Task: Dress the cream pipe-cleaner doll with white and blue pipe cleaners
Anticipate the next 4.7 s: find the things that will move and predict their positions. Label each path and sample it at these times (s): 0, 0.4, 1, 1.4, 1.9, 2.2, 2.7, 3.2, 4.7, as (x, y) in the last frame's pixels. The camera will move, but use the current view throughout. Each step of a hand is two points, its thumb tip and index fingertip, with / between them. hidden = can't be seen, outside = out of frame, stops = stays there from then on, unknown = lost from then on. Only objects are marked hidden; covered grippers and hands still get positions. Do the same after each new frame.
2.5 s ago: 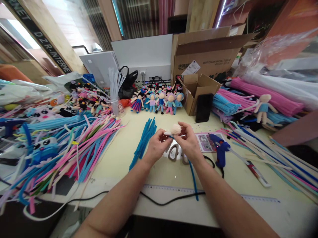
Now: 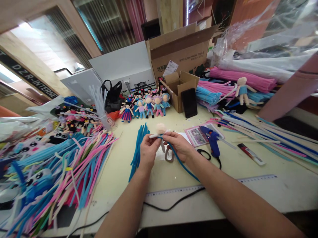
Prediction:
blue pipe cleaner: (179, 161) (180, 162) (180, 162) (179, 163) (180, 162) (180, 161) (179, 161) (182, 160) (187, 164)

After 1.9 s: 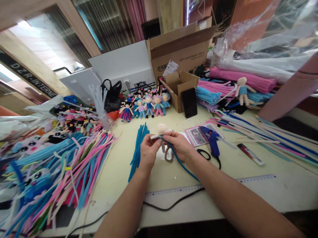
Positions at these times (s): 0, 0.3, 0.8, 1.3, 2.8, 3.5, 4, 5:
blue pipe cleaner: (179, 162) (179, 161) (179, 161) (182, 160) (186, 163) (184, 159) (181, 159) (178, 158)

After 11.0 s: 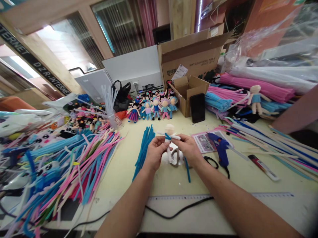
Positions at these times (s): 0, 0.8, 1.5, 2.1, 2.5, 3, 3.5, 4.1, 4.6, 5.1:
blue pipe cleaner: (186, 161) (166, 139) (168, 139) (169, 137) (169, 137) (170, 136) (168, 139) (168, 138) stops

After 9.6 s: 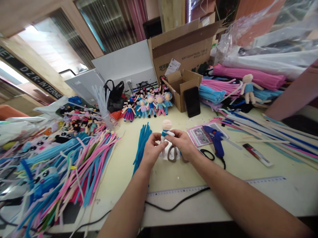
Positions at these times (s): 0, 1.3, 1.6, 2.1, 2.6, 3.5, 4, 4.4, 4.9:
left hand: (166, 141)/(162, 136) (162, 137)/(162, 136) (162, 137)/(161, 135) (161, 137)/(162, 136) (162, 138)/(162, 141) (164, 139)/(164, 137) (163, 138)/(164, 137) (162, 138)/(164, 137) (162, 138)/(164, 143)

